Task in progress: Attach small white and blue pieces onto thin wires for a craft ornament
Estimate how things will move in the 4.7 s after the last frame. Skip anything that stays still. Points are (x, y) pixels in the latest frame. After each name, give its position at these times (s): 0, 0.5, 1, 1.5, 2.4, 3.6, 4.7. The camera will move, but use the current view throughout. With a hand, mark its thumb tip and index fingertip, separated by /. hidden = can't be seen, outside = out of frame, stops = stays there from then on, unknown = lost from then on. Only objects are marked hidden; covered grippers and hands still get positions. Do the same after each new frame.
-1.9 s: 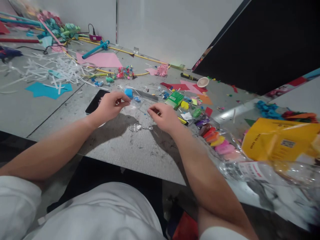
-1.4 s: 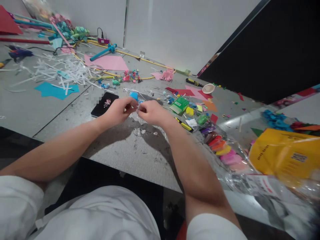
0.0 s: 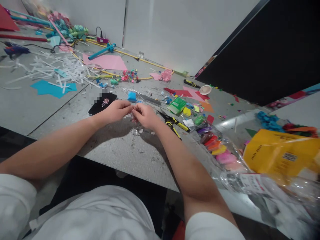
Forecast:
clear bag of white clay: (132, 116) (131, 114) (133, 113) (134, 108) (134, 109) (135, 107) (130, 108)
left hand: (135, 107)/(126, 114) (136, 107)/(125, 113) (134, 109)/(122, 111) (137, 114)/(136, 103) (135, 112)/(134, 108) (131, 112)/(132, 106) (136, 114)/(134, 111)
right hand: (133, 111)/(134, 114) (135, 107)/(136, 111) (136, 109)/(138, 107) (141, 104)/(140, 104) (138, 112)/(138, 110) (144, 100)/(142, 100) (135, 110)/(137, 108)

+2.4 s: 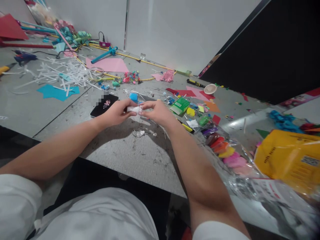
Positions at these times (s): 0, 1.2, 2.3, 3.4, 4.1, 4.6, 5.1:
left hand: (136, 113)/(136, 109) (132, 113)/(134, 107) (137, 115)/(136, 112) (138, 120)/(135, 115) (139, 121)/(134, 117) (140, 122)/(136, 119) (140, 124)/(133, 118)
right hand: (139, 113)/(139, 111) (145, 101)/(143, 101) (136, 111)/(138, 109) (137, 115)/(138, 115) (138, 115)/(140, 114) (136, 114)/(136, 113) (137, 109)/(137, 112)

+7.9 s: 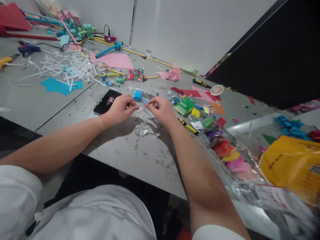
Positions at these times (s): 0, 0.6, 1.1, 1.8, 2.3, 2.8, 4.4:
clear bag of white clay: (139, 112) (134, 104) (135, 102) stops
left hand: (138, 107)/(132, 109) (133, 115)/(132, 114) (137, 112)/(134, 112) (142, 101)/(135, 97) (143, 102)/(133, 103) (140, 105)/(130, 108) (143, 110)/(136, 109)
right hand: (148, 104)/(149, 105) (145, 109)/(148, 106) (146, 108)/(152, 105) (148, 102)/(146, 106) (142, 103)/(142, 106) (144, 104)/(146, 107) unknown

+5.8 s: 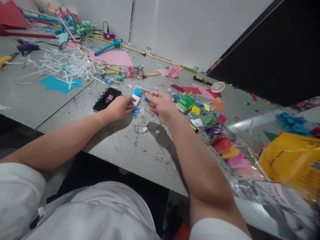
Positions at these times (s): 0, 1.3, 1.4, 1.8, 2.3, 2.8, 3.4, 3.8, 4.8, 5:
small lump of white clay: hidden hidden hidden hidden hidden (155, 112) (155, 130) (147, 126) (148, 121) (147, 120)
left hand: (136, 110)/(135, 106) (141, 105)/(136, 103) (141, 107)/(136, 106) (138, 113)/(137, 110) (139, 113)/(137, 109) (144, 110)/(138, 110) (149, 118)/(140, 120) (149, 124)/(143, 123) (149, 123)/(148, 118) (148, 123)/(147, 121)
right hand: (143, 92)/(150, 99) (150, 102)/(151, 105) (148, 108)/(150, 111) (144, 110)/(144, 111) (140, 114)/(143, 114) (155, 113)/(153, 108) (141, 128)/(144, 128) (143, 125)/(146, 126) (147, 124)/(144, 122) (147, 124)/(145, 126)

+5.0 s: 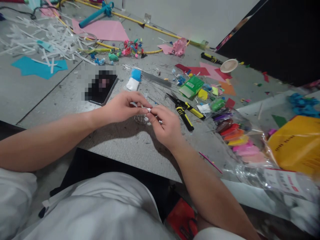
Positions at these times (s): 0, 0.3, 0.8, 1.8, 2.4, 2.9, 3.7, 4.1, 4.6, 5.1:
left hand: (150, 113)/(148, 110) (153, 109)/(147, 109) (147, 116)/(145, 116) (150, 114)/(145, 106) (148, 114)/(147, 107) (150, 117)/(147, 110) (152, 116)/(145, 114) (149, 118)/(147, 116) (150, 117)/(146, 110) (151, 114)/(147, 116)
right hand: (149, 114)/(146, 116) (152, 112)/(149, 116) (149, 114)/(149, 114) (150, 114)/(149, 109) (155, 109)/(154, 105) (153, 111)/(153, 110) (154, 114)/(152, 115) (155, 112)/(155, 109) (153, 115)/(150, 115) (151, 114)/(149, 113)

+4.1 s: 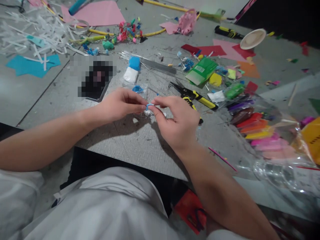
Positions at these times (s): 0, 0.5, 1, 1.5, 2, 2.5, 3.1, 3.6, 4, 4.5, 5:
left hand: (149, 112)/(148, 110) (150, 111)/(146, 104) (151, 109)/(147, 110) (150, 111)/(146, 106) (156, 109)/(146, 109) (155, 105)/(147, 113) (151, 112)/(148, 104) (154, 109)/(151, 107) (154, 114)/(150, 109) (155, 109)/(150, 109) (149, 112)/(142, 106)
right hand: (153, 106)/(154, 102) (151, 109)/(148, 109) (149, 108)/(147, 107) (155, 105)/(153, 103) (148, 110)/(147, 109) (152, 106)/(150, 106) (155, 106)/(157, 96) (148, 109)/(158, 101) (152, 106)/(150, 108) (144, 112)/(150, 115) (151, 107)/(150, 109)

